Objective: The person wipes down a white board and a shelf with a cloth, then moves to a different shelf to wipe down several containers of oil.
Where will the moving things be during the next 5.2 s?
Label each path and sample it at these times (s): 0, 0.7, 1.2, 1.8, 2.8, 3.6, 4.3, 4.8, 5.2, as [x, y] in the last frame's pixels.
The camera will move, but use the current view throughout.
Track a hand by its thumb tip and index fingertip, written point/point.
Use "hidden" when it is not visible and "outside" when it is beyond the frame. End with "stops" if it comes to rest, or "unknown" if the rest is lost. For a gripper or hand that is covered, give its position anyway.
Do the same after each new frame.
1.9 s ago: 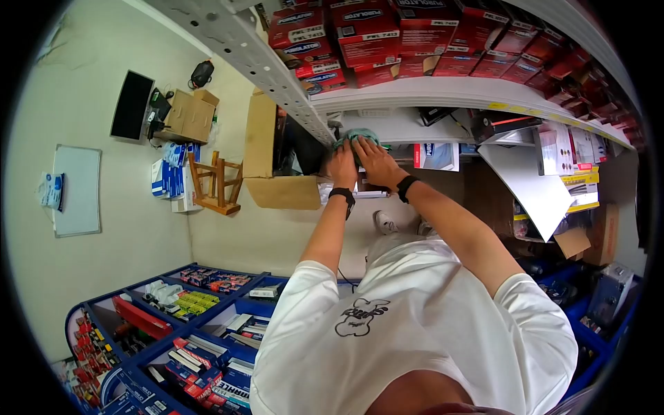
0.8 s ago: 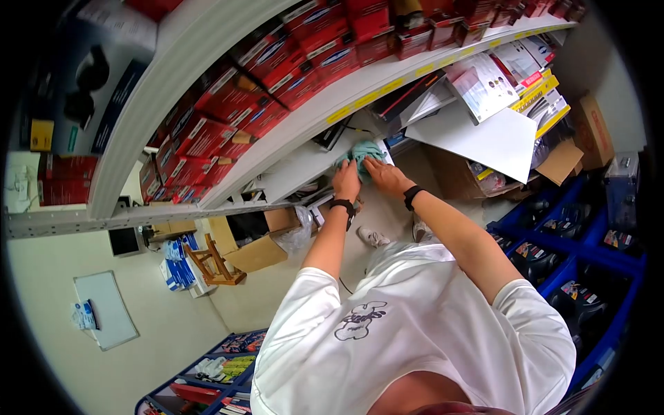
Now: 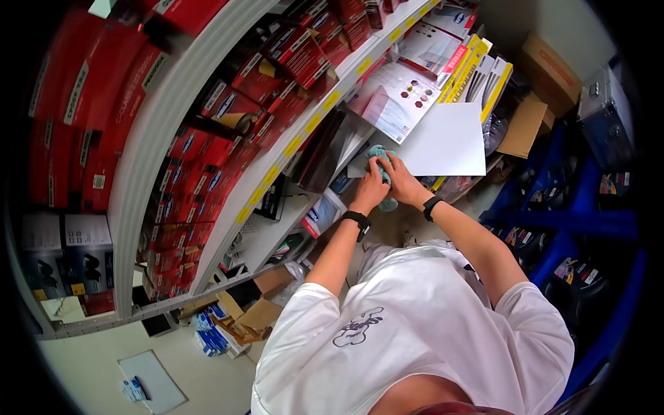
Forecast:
teal cleaning cloth: [381, 166] [413, 125] [401, 118] [403, 103] [427, 115] [428, 105] [422, 114] [417, 131] [453, 142]
left hand: [385, 181]/[377, 157] [399, 128]/[394, 117] [395, 130]/[391, 122] [399, 130]/[388, 106] [405, 133]/[396, 100] [403, 135]/[397, 98] [404, 133]/[397, 98] [399, 131]/[392, 101] [404, 129]/[394, 106]
right hand: [386, 189]/[379, 155] [422, 133]/[421, 102] [408, 134]/[403, 94] [410, 109]/[403, 89] [429, 123]/[436, 98] [431, 113]/[433, 93] [423, 124]/[429, 102] [425, 142]/[426, 115] [462, 152]/[460, 126]

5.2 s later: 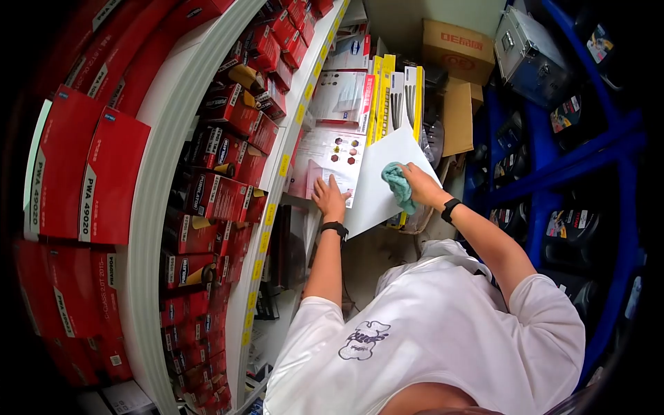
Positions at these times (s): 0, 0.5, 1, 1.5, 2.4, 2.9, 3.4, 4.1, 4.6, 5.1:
teal cleaning cloth: [397, 184] [414, 163] [409, 132] [400, 131] [364, 123] [367, 100] [373, 89] [366, 126] [365, 121] [368, 93]
left hand: [348, 190]/[330, 173] [348, 185]/[346, 177] [368, 147]/[367, 139] [363, 138]/[353, 111] [344, 129]/[347, 105] stops
right hand: [410, 187]/[397, 165] [422, 165]/[413, 140] [418, 133]/[408, 114] [409, 134]/[397, 118] [375, 120]/[364, 113] [377, 98]/[369, 93] [380, 92]/[379, 81] [374, 130]/[375, 120] [375, 121]/[371, 114] [378, 92]/[373, 85]

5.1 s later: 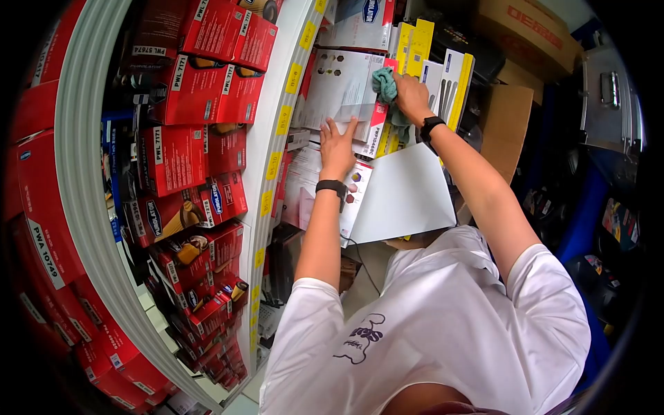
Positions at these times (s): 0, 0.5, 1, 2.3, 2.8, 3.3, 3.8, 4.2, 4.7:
teal cleaning cloth: [386, 88] [378, 119] [372, 157] [387, 79] [378, 130] [391, 146] [397, 156] [354, 177] [271, 180]
left hand: [346, 146]/[354, 113] [344, 144]/[354, 112] [347, 146]/[354, 113] [353, 145]/[354, 112] [351, 145]/[354, 112] [352, 146]/[348, 118] [390, 188]/[360, 142] [363, 196]/[341, 172] [285, 206]/[251, 190]
right hand: [400, 87]/[395, 77] [392, 117]/[385, 108] [388, 160]/[379, 147] [397, 84]/[393, 64] [386, 130]/[385, 116] [395, 147]/[394, 115] [406, 161]/[402, 131] [365, 192]/[348, 175] [300, 160]/[254, 151]

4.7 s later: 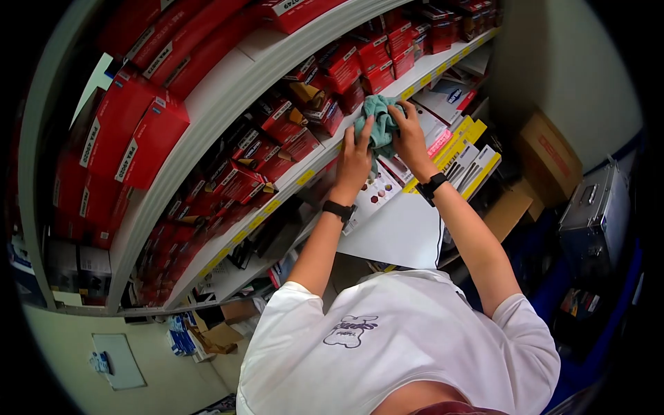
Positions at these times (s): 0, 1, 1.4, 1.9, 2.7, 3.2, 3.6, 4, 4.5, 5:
teal cleaning cloth: [378, 121] [348, 134] [317, 162] [286, 201] [224, 257] [218, 259] [234, 245] [275, 217] [298, 193] [280, 210]
left hand: [367, 145]/[372, 113] [346, 166]/[342, 135] [324, 197]/[313, 162] [286, 218]/[292, 197] [222, 267]/[214, 250] [215, 269]/[209, 253] [232, 258]/[226, 239] [274, 234]/[272, 214] [291, 205]/[297, 186] [271, 223]/[278, 205]
right hand: [395, 127]/[386, 100] [364, 156]/[350, 127] [325, 183]/[321, 152] [305, 209]/[297, 179] [245, 260]/[222, 240] [234, 258]/[213, 248] [252, 244]/[232, 234] [296, 215]/[278, 199] [321, 189]/[304, 170] [303, 207]/[285, 189]

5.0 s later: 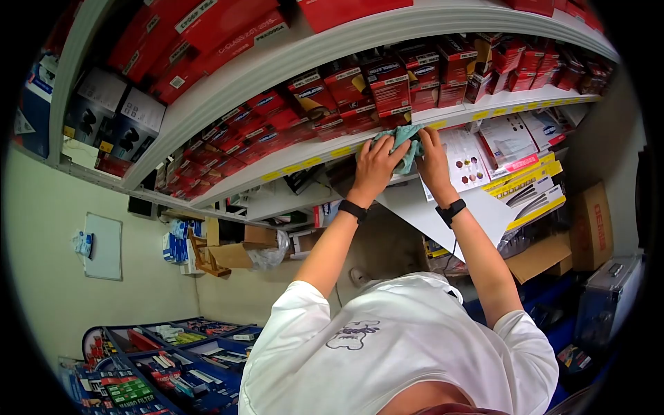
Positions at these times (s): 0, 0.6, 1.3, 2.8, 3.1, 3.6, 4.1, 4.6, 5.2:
teal cleaning cloth: [404, 144] [331, 167] [269, 188] [296, 174] [330, 164] [396, 146] [450, 134] [434, 136] [357, 158]
left hand: [389, 153]/[408, 138] [317, 175]/[331, 160] [262, 198]/[263, 180] [291, 183]/[291, 165] [324, 177]/[327, 156] [385, 157]/[399, 138] [441, 142]/[455, 126] [424, 148]/[438, 131] [343, 170]/[355, 150]
right hand: [422, 153]/[419, 126] [354, 171]/[344, 147] [284, 190]/[269, 172] [312, 178]/[299, 159] [349, 170]/[339, 150] [413, 153]/[411, 130] [465, 142]/[465, 120] [450, 143]/[447, 124] [374, 166]/[367, 143]

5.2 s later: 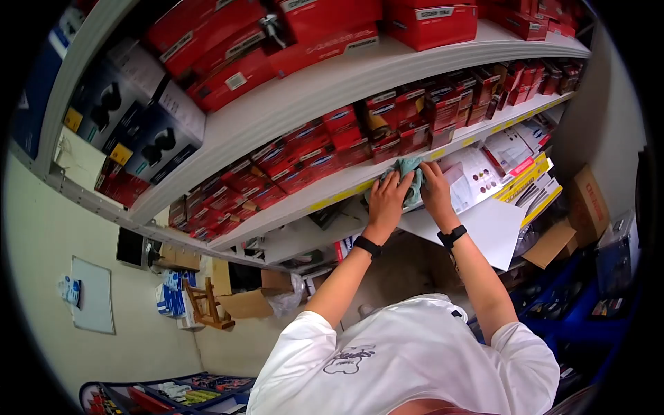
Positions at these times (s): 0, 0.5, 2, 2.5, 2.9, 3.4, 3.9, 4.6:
teal cleaning cloth: [411, 176] [339, 208] [295, 232] [411, 233] [474, 243] [500, 281] [489, 303] [455, 374]
left hand: [397, 190]/[411, 168] [330, 220]/[338, 198] [287, 241]/[287, 220] [394, 233]/[410, 217] [464, 237]/[477, 227] [492, 271]/[509, 267] [484, 293]/[502, 298] [457, 359]/[464, 379]
right hand: [425, 183]/[420, 160] [357, 211]/[348, 189] [310, 231]/[299, 216] [428, 235]/[425, 217] [489, 247]/[490, 233] [511, 288]/[517, 275] [489, 314]/[502, 307] [444, 379]/[461, 385]

